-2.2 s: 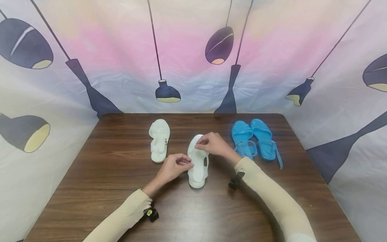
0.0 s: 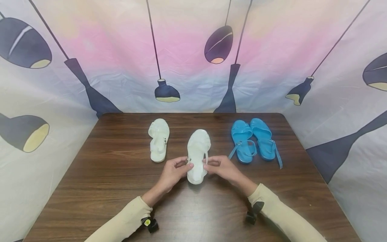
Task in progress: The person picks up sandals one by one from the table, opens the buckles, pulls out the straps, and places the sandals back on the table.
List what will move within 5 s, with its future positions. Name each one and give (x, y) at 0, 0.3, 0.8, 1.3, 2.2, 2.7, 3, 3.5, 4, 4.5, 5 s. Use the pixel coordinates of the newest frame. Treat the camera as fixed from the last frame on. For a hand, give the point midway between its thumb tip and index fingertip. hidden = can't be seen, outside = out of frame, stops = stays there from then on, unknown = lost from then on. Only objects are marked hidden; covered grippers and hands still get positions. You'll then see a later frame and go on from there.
white sandal: (198, 157) (196, 153) (189, 144) (169, 136) (137, 137) (132, 140) (133, 141) (135, 142) (136, 141) stops
left hand: (187, 162) (184, 157) (174, 148) (152, 141) (123, 144) (118, 146) (119, 147) (120, 145) (121, 144) (118, 137) (149, 132)
right hand: (198, 165) (197, 159) (191, 150) (179, 146) (159, 145) (158, 147) (158, 147) (158, 146) (158, 146) (168, 139) (192, 135)

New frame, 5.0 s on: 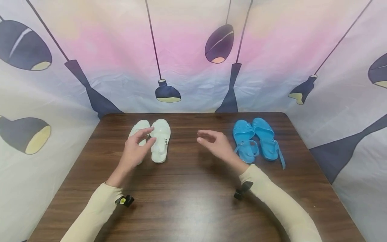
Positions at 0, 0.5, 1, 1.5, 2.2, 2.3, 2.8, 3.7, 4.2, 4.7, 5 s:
blue sandal: (244, 141) (244, 141) (244, 141) (244, 141) (244, 141) (244, 141) (245, 141) (244, 142) (240, 140) (226, 139) (215, 141)
left hand: (149, 133) (186, 130) (214, 134) (227, 139) (237, 143) (238, 143) (239, 146) (237, 145) (232, 144) (216, 146) (205, 150)
right hand: (193, 136) (225, 133) (245, 137) (248, 141) (248, 142) (248, 142) (248, 142) (248, 140) (242, 140) (226, 142) (214, 148)

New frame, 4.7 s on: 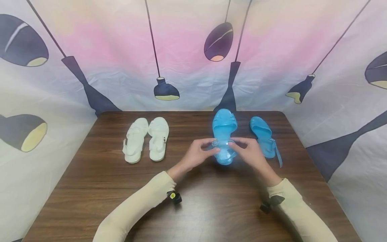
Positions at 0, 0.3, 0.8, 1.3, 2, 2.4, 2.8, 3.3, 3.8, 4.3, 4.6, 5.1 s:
blue sandal: (224, 137) (214, 140) (202, 148) (198, 153) (196, 155) stops
left hand: (214, 145) (204, 148) (192, 155) (188, 159) (186, 160) (183, 160) (179, 164) (179, 166) (179, 165) stops
right hand: (224, 141) (212, 146) (200, 153) (197, 158) (196, 157) (192, 151) (183, 155) (183, 160) stops

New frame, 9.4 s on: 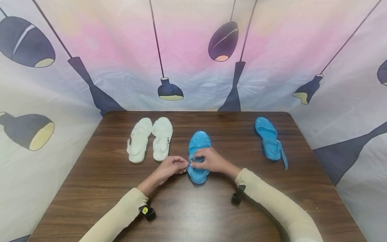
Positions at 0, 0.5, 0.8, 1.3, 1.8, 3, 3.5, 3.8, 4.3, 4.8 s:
left hand: (183, 165) (184, 166) (183, 164) (186, 162) (186, 158) (173, 167) (187, 159) (190, 162) stops
right hand: (186, 164) (187, 164) (187, 166) (186, 165) (191, 166) (186, 162) (190, 159) (191, 160) (190, 161) (195, 159)

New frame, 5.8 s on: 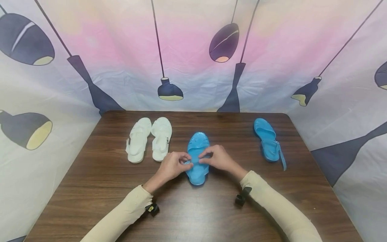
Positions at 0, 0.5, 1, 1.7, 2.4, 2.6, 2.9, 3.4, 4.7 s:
right hand: (194, 161) (199, 158) (189, 160) (194, 162) (200, 159) (202, 156) (200, 153) (189, 153) (201, 162)

